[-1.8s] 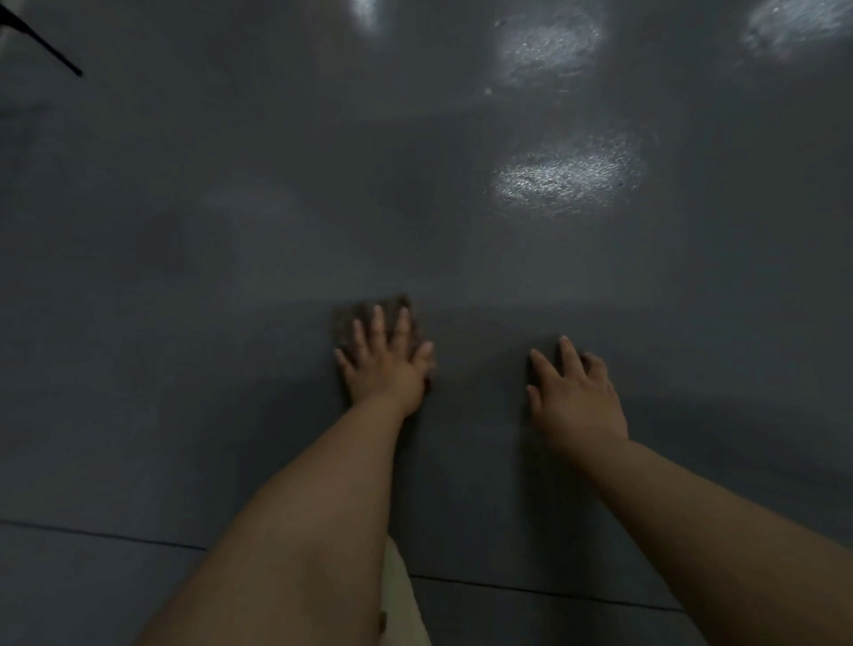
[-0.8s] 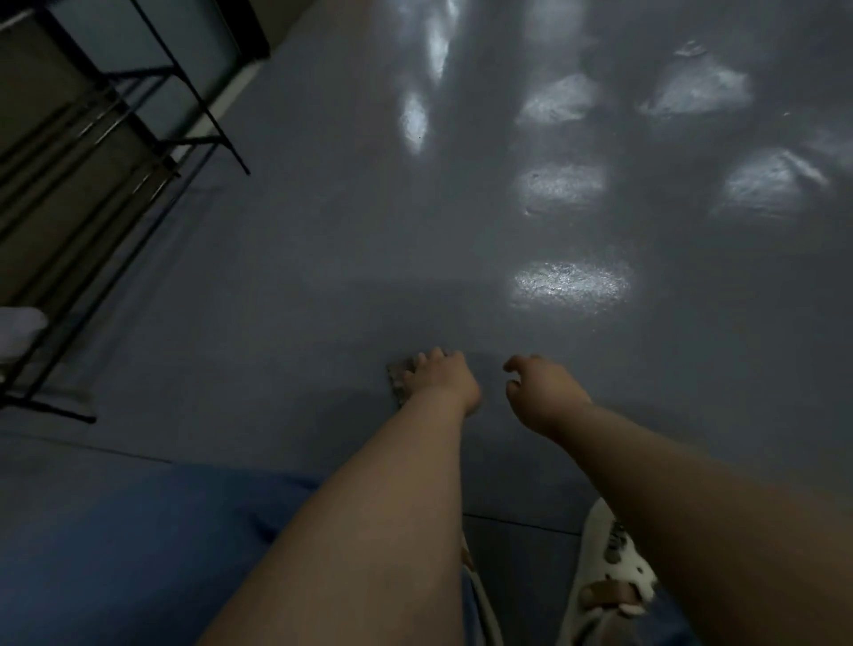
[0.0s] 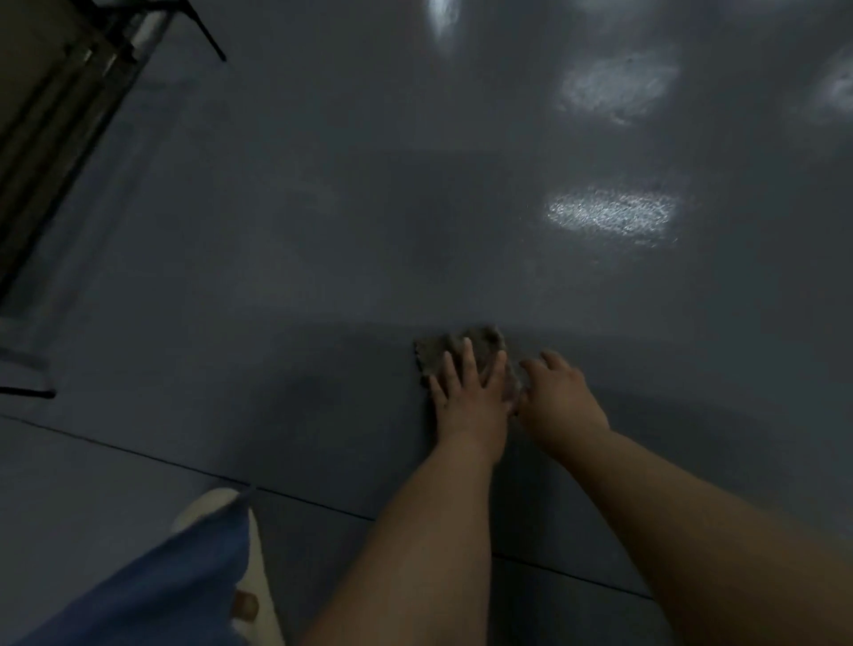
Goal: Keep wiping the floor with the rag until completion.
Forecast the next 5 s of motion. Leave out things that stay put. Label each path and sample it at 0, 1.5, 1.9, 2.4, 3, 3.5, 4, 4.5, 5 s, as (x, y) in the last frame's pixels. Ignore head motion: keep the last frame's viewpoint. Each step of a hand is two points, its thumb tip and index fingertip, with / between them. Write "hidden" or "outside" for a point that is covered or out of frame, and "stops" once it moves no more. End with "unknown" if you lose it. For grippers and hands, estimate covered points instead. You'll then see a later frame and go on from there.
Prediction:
brown-gray cleaning rag: (467, 370) (280, 307) (346, 322) (241, 383) (270, 341) (364, 385) (232, 428) (283, 407) (421, 470)
left hand: (507, 395)/(499, 346) (326, 299)/(302, 275) (386, 341)/(381, 298) (280, 350)/(249, 345) (312, 331)/(284, 308) (412, 389)/(393, 356) (272, 392)/(236, 387) (322, 402)/(295, 372) (465, 503)/(455, 482)
right hand: (516, 386)/(524, 356) (452, 350)/(472, 320) (448, 352)/(473, 321) (452, 355)/(471, 323) (455, 363)/(471, 328) (457, 368)/(471, 332) (450, 388)/(465, 350) (446, 388)/(462, 353) (456, 393)/(466, 364)

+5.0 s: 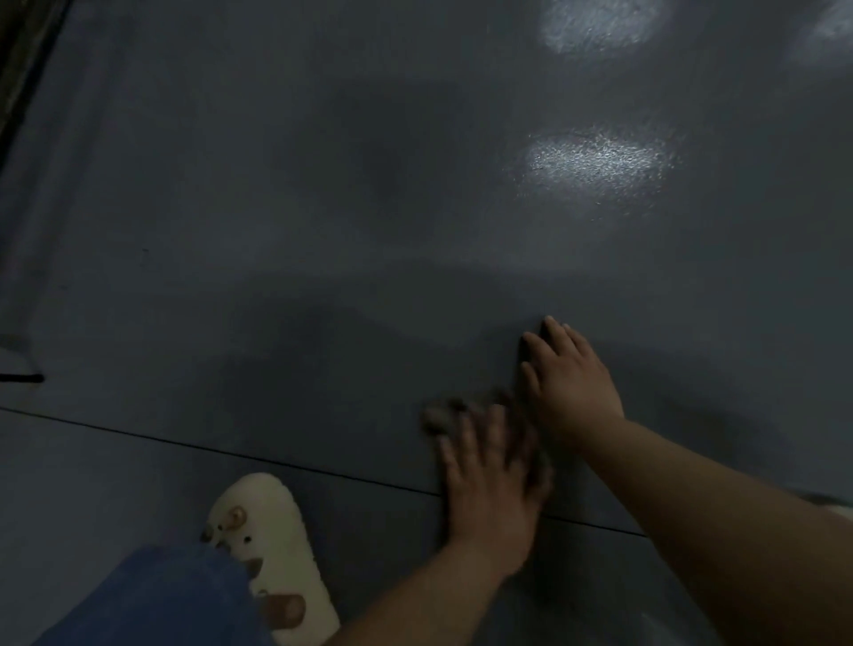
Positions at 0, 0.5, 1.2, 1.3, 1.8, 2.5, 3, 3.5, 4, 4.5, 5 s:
brown-gray cleaning rag: (480, 440) (399, 312) (568, 424) (567, 416) (605, 302) (763, 346) (635, 473) (738, 429) (790, 544) (815, 543) (716, 449)
left hand: (537, 473)/(515, 450) (457, 313)/(425, 280) (508, 422)/(489, 364) (528, 444)/(495, 361) (489, 440)/(492, 359) (589, 485)/(558, 394) (577, 472)/(558, 395) (613, 480)/(602, 399) (832, 556)/(816, 422) (790, 516)/(777, 396) (694, 476)/(654, 405)
right hand: (522, 356)/(526, 324) (571, 345)/(578, 309) (532, 467)/(536, 423) (543, 452)/(539, 415) (562, 313)/(572, 268) (716, 351)/(738, 303) (617, 534)/(600, 472) (684, 462)/(701, 395) (792, 525)/(792, 416) outside (678, 493)/(657, 430)

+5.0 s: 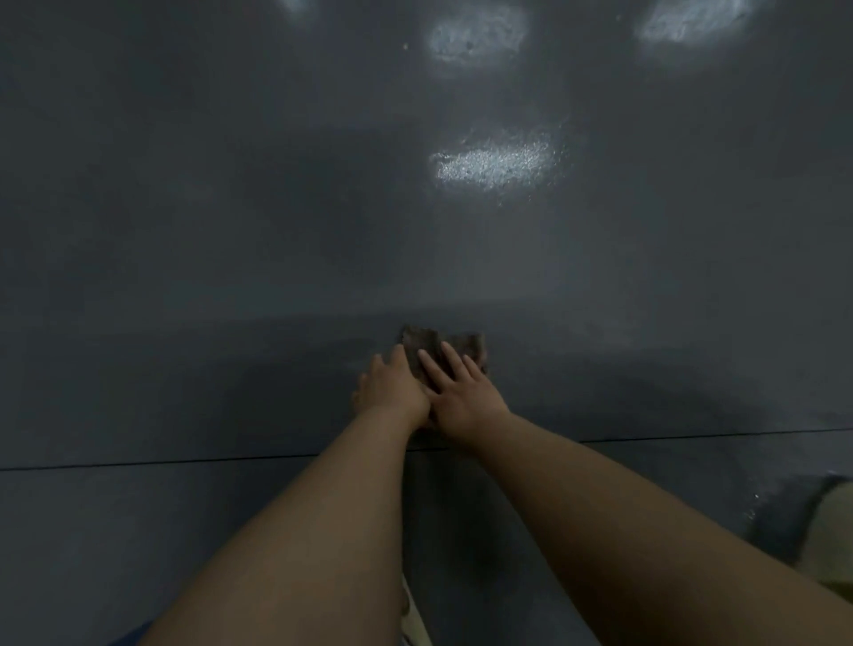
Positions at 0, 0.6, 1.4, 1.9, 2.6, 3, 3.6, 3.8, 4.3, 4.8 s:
brown-gray cleaning rag: (444, 369) (507, 347) (513, 397) (658, 310) (702, 309) (640, 386) (758, 308) (773, 305) (702, 315) (730, 297)
left hand: (422, 392)/(398, 345) (421, 404)/(404, 352) (430, 386)/(398, 351) (510, 386)/(488, 323) (583, 392)/(560, 333) (615, 382)/(576, 330) (679, 365)/(665, 300) (685, 366)/(672, 299) (682, 351)/(659, 275) (667, 349)/(659, 280)
right hand: (414, 409)/(404, 364) (471, 386)/(467, 347) (506, 445)/(490, 421) (618, 335)/(618, 300) (671, 329)/(667, 291) (664, 428)/(634, 409) (781, 371)/(735, 325) (797, 347)/(744, 310) (735, 339)/(700, 316) (735, 330)/(710, 298)

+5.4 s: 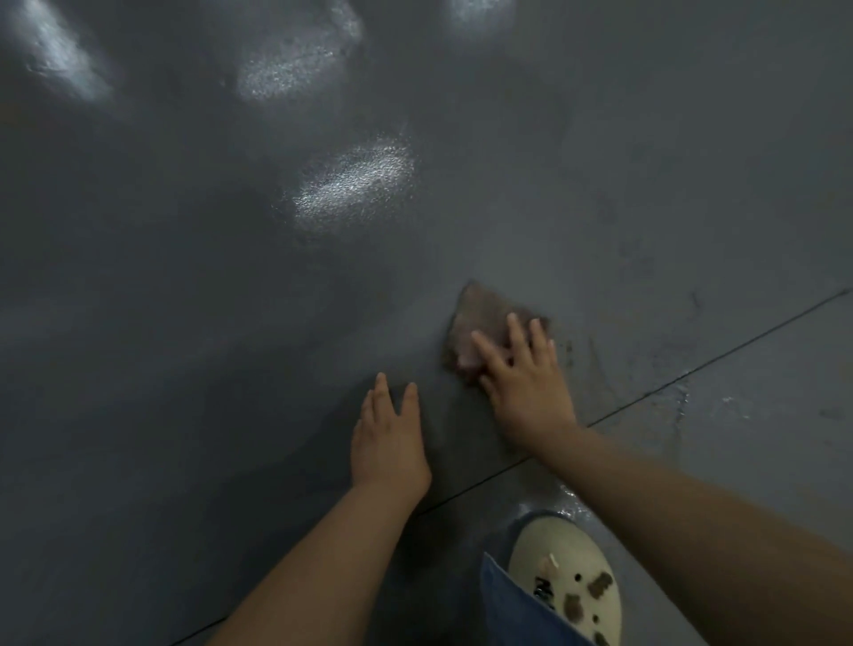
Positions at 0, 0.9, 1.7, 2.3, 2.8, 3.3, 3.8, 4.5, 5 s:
brown-gray cleaning rag: (496, 338) (533, 347) (586, 199) (624, 151) (551, 184) (631, 216) (658, 283) (640, 366) (558, 438)
left hand: (413, 447)/(406, 369) (492, 397)/(489, 322) (523, 335)/(509, 255) (510, 325)/(500, 244) (510, 324)/(501, 244) (510, 340)/(484, 266) (521, 415)/(495, 330) (505, 474)/(497, 403) (470, 493)/(481, 423)
right hand: (482, 379)/(477, 337) (540, 380)/(537, 354) (579, 215)/(570, 182) (604, 163)/(609, 132) (541, 208)/(530, 173) (599, 238)/(608, 200) (643, 310)/(643, 272) (633, 397)/(626, 351) (571, 476)/(540, 426)

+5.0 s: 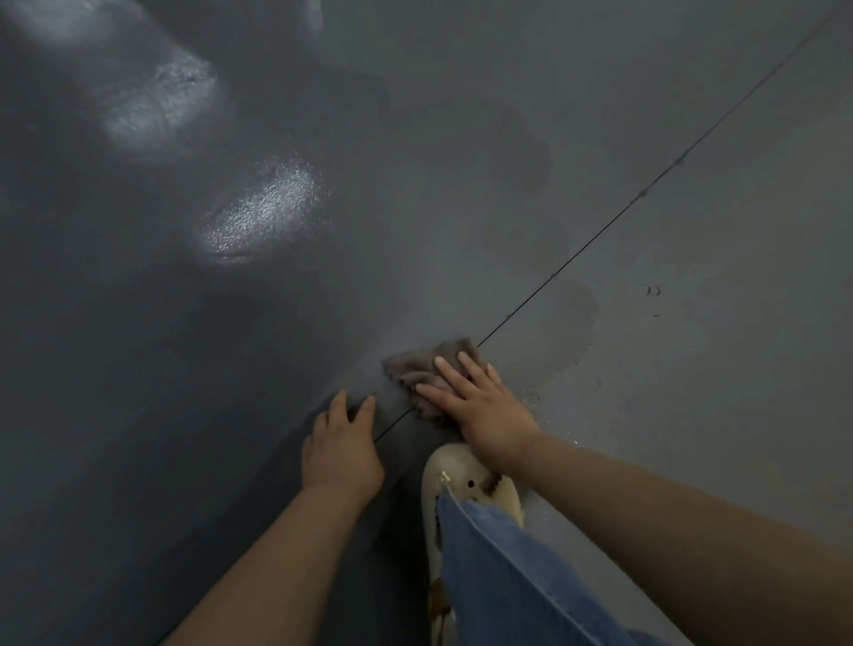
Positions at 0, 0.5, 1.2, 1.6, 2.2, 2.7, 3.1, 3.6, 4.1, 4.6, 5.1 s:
brown-gray cleaning rag: (436, 377) (500, 333) (413, 465) (417, 537) (402, 411) (387, 392) (559, 407) (500, 328) (549, 371) (596, 373) (589, 274)
left hand: (367, 450)/(367, 385) (357, 483)/(359, 420) (339, 624)/(303, 515) outside/(270, 586) (399, 465)/(382, 401) (410, 374)/(359, 345) (599, 430)/(582, 368) (539, 320)/(500, 277) (579, 386)/(562, 326) (601, 361)/(593, 303) (543, 418)/(514, 317)
right hand: (455, 406)/(418, 371) (472, 361)/(478, 318) (448, 464)/(436, 447) (445, 500)/(415, 468) (459, 416)/(429, 401) (525, 377)/(516, 341) (593, 357)/(584, 337) (650, 355)/(643, 344) (635, 373)/(632, 351) (611, 351)/(594, 316) (569, 286)/(561, 254)

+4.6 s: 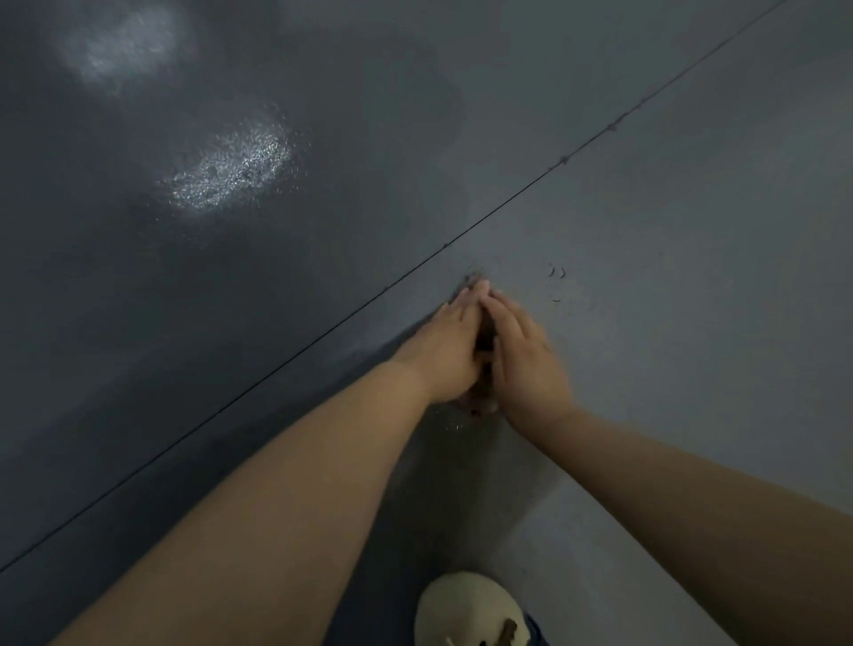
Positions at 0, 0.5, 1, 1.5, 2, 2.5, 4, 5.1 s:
brown-gray cleaning rag: (476, 360) (489, 245) (450, 255) (454, 361) (589, 401) (542, 457) (263, 411) (150, 401)
left hand: (483, 346)/(485, 279) (413, 407)/(393, 288) (413, 407)/(384, 290) (411, 405)/(387, 289) (403, 454)/(395, 351) (356, 497)/(339, 399) outside/(103, 530) outside
right hand: (490, 335)/(481, 293) (463, 258)/(462, 221) (433, 271)/(430, 230) (427, 400)/(426, 364) (546, 402)/(575, 368) (511, 491)/(527, 429) (251, 441)/(230, 391) (122, 441)/(105, 389)

